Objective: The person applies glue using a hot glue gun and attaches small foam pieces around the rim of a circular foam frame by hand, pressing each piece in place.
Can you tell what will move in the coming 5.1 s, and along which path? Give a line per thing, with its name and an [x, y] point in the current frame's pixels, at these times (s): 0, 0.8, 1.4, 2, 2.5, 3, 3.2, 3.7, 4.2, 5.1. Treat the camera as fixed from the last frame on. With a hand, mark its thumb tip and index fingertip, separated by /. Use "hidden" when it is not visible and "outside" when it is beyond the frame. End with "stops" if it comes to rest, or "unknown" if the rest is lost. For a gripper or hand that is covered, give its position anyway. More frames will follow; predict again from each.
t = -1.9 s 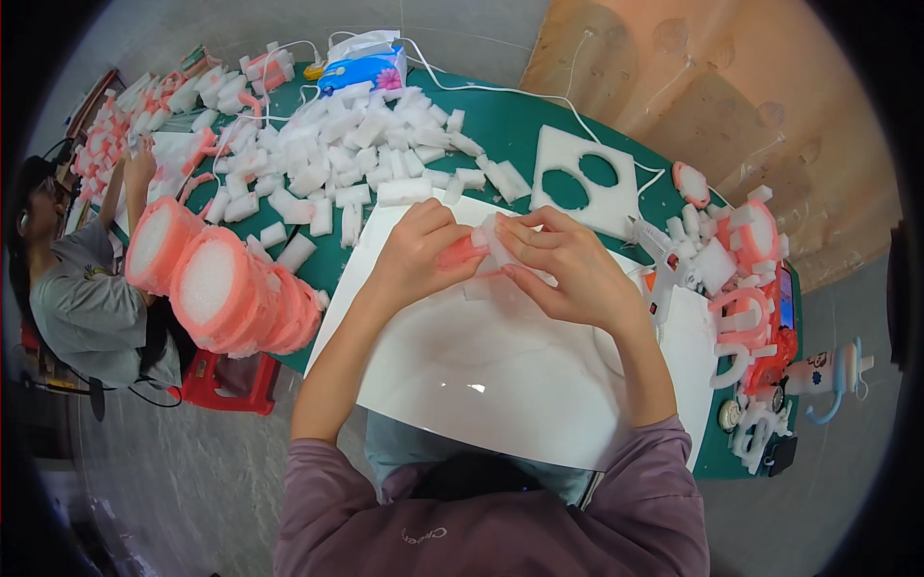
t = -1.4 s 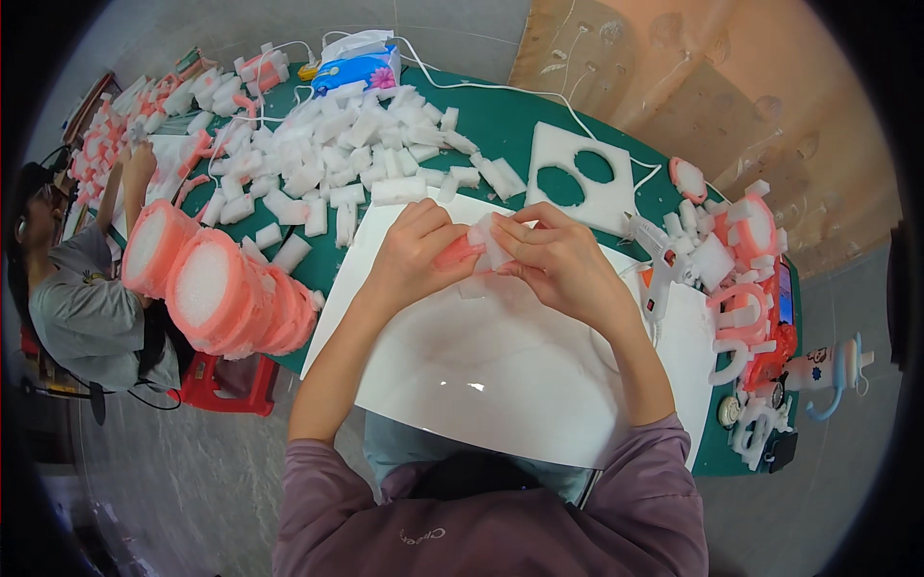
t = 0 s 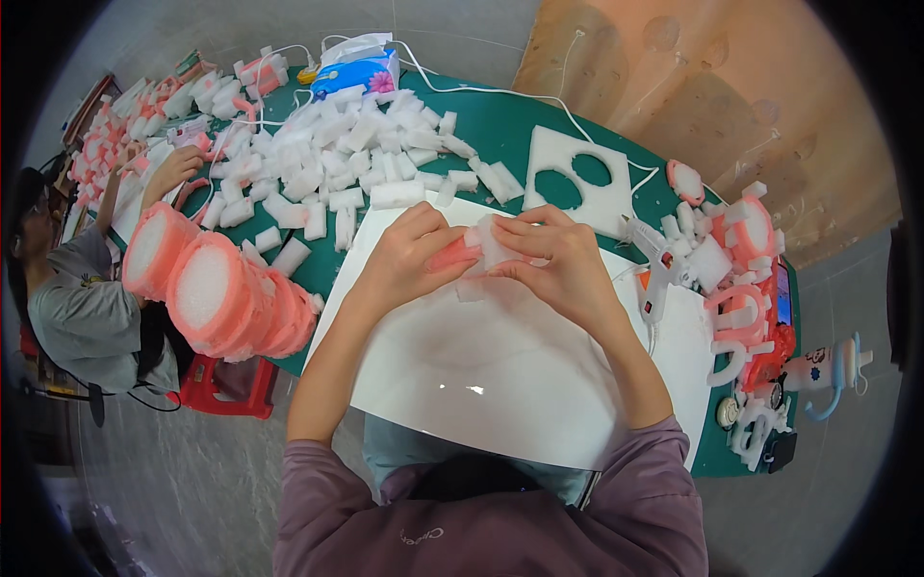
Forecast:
pink foam ring with white center: [474, 252] [476, 250] [477, 249] [476, 249] [480, 250] [484, 251] [484, 249] [477, 251] [441, 186] [268, 138]
white foam block: [492, 241] [491, 239] [492, 237] [493, 237] [495, 241] [492, 238] [485, 235] [482, 241] [404, 162] hidden
left hand: [468, 262]/[462, 238] [468, 255]/[462, 235] [466, 259]/[464, 231] [467, 258]/[463, 232] [470, 261]/[467, 236] [462, 256]/[459, 229] [455, 253]/[450, 225] [456, 252]/[451, 227] [407, 192]/[394, 175] [266, 137]/[261, 139]
right hand: [497, 275]/[498, 231] [491, 272]/[495, 231] [493, 272]/[495, 232] [493, 272]/[500, 242] [499, 277]/[500, 243] [498, 276]/[494, 226] [523, 274]/[518, 181] [496, 283]/[475, 215] [529, 261]/[522, 171] [567, 344]/[550, 307]

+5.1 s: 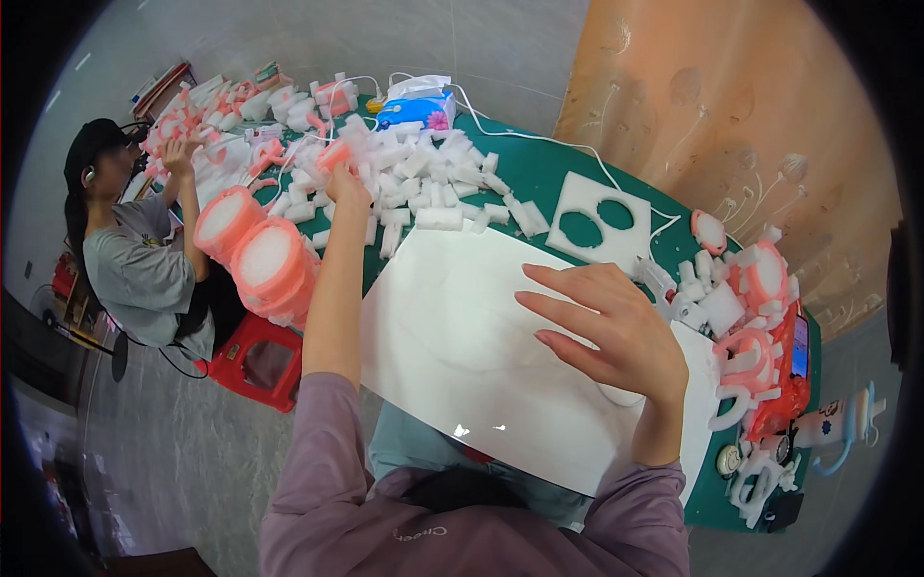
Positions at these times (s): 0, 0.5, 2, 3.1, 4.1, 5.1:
pink foam ring with white center: [267, 258] [267, 258] [475, 294] [474, 316] [497, 270] [514, 305]
white hot glue gun: [657, 281] [657, 281] [657, 281] [657, 281] [665, 293] [583, 361]
left hand: [335, 154]/[330, 155] [359, 273]/[355, 251] [446, 338]/[438, 325] [456, 341]/[442, 289] [496, 278]/[498, 243] [497, 317]/[517, 288]
right hand: [545, 337]/[530, 300] [552, 339]/[540, 305] [611, 279]/[606, 264] [591, 326]/[585, 316] [649, 321]/[657, 314] [577, 390]/[579, 364]

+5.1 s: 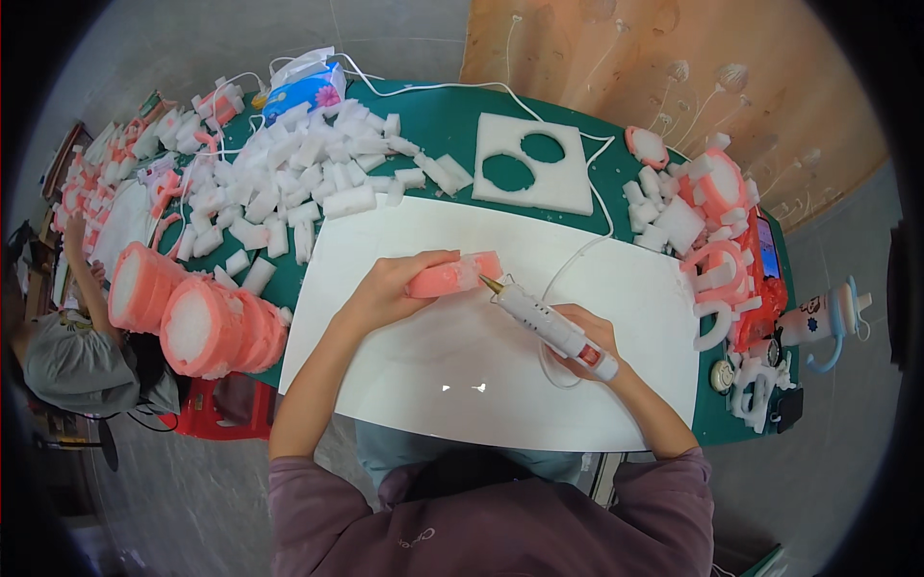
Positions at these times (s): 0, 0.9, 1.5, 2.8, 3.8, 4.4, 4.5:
pink foam ring with white center: [453, 276] [458, 279] [457, 277] [423, 235] [447, 242] [456, 276] [453, 273]
white hot glue gun: [549, 326] [544, 331] [546, 330] [597, 250] [617, 229] [610, 228] [609, 228]
left hand: [439, 292]/[452, 256] [441, 295]/[458, 260] [442, 295]/[457, 260] [422, 259]/[406, 221] [448, 263]/[437, 231] [443, 294]/[452, 257] [442, 294]/[450, 257]
right hand: [548, 348]/[543, 321] [549, 350]/[543, 331] [549, 348]/[548, 333] [580, 285]/[584, 270] [627, 284]/[640, 273] [445, 181]/[433, 163] [438, 183]/[425, 164]

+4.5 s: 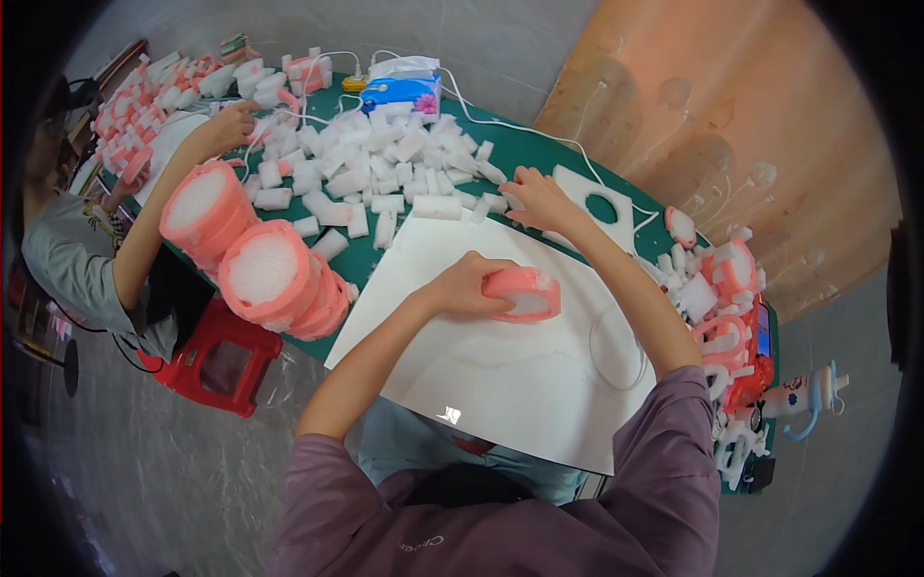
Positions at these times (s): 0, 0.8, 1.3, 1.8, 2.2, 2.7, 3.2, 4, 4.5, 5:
pink foam ring with white center: [521, 294] [515, 268] [516, 266] [515, 265] [515, 269] [514, 272] [528, 288] [519, 287] [504, 301] [457, 272]
white foam block: [494, 203] [536, 157] [521, 164] [552, 213] [549, 235] [549, 249] [548, 274] [542, 281] [496, 289] [415, 216]
left hand: [508, 309]/[520, 280] [507, 279]/[505, 254] [508, 282]/[508, 254] [513, 280]/[507, 255] [513, 282]/[507, 258] [515, 288]/[513, 259] [522, 301]/[535, 259] [513, 306]/[532, 273] [484, 314]/[496, 273] [447, 281]/[423, 216]
right hand: [510, 214]/[502, 194] [537, 151]/[534, 153] [517, 158]/[512, 160] [559, 224]/[548, 193] [546, 261]/[546, 223] [550, 273]/[543, 243] [544, 293]/[550, 259] [570, 285]/[568, 252] [569, 275]/[551, 241] [570, 285]/[562, 270]

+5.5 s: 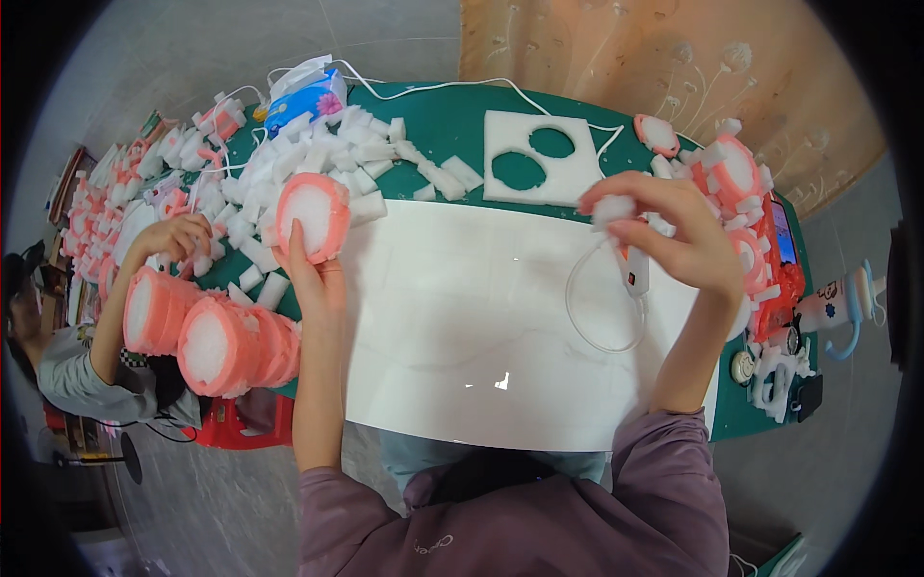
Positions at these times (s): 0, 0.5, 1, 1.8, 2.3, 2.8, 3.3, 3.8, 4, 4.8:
pink foam ring with white center: [312, 218] [313, 218] [308, 216] [341, 210] [328, 210] [435, 247] [438, 264] [424, 230] [446, 224] [454, 231]
white foam block: [271, 231] [256, 234] [254, 227] [288, 212] [277, 214] [437, 250] [465, 306] [398, 190] [416, 183] [417, 191]
small white foam scrap: [612, 211] [863, 213] hidden hidden hidden hidden hidden hidden hidden hidden
left hand: [291, 226]/[275, 219] [297, 221]/[255, 233] [297, 215]/[247, 231] [336, 215]/[271, 204] [325, 214]/[263, 211] [428, 269]/[427, 245] [460, 302]/[455, 286] [422, 230]/[387, 178] [442, 223]/[407, 172] [446, 230]/[406, 185]
right hand: [616, 223]/[594, 203] [867, 230]/[860, 190] [869, 376]/[870, 350] [674, 429]/[672, 409] [457, 244]/[448, 216] [489, 357]/[463, 344] [490, 348]/[465, 329] [495, 502]/[479, 498] [504, 496]/[495, 494] [490, 476]/[454, 464]

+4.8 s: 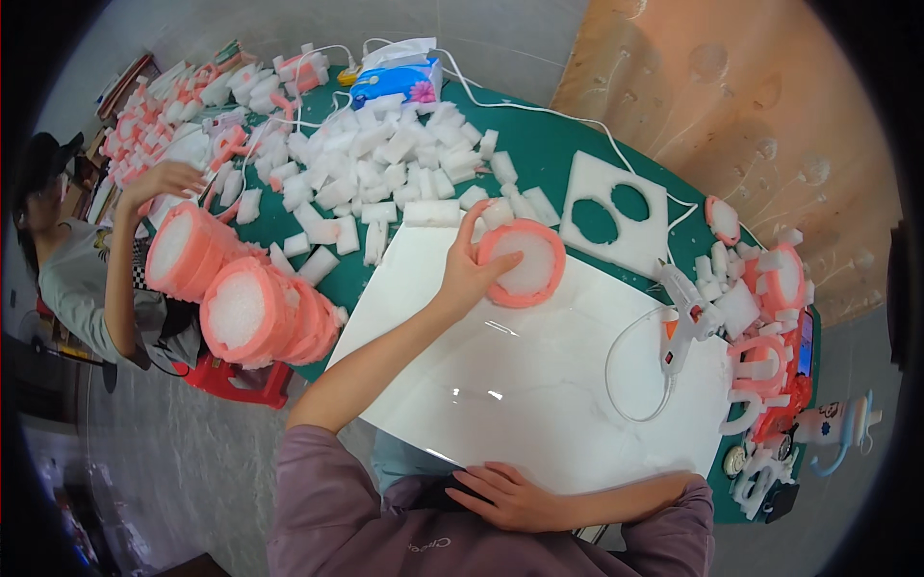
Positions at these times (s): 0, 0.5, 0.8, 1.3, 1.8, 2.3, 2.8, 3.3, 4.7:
pink foam ring with white center: [521, 264] [525, 269] [524, 270] [523, 271] [521, 269] [519, 268] [520, 268] [521, 267] [445, 131]
left hand: [515, 262]/[487, 203] [519, 268]/[495, 207] [517, 267]/[494, 206] [518, 265]/[493, 206] [516, 263]/[491, 206] [516, 262]/[489, 205] [516, 261]/[489, 203] [517, 262]/[490, 204] [438, 129]/[415, 119]
right hand: [485, 504]/[456, 486] [493, 485]/[475, 468] [493, 483]/[480, 461] [493, 483]/[478, 462] [494, 480]/[481, 461] [493, 483]/[479, 466] [493, 482]/[478, 463] [493, 483]/[478, 465] [483, 483]/[471, 465]

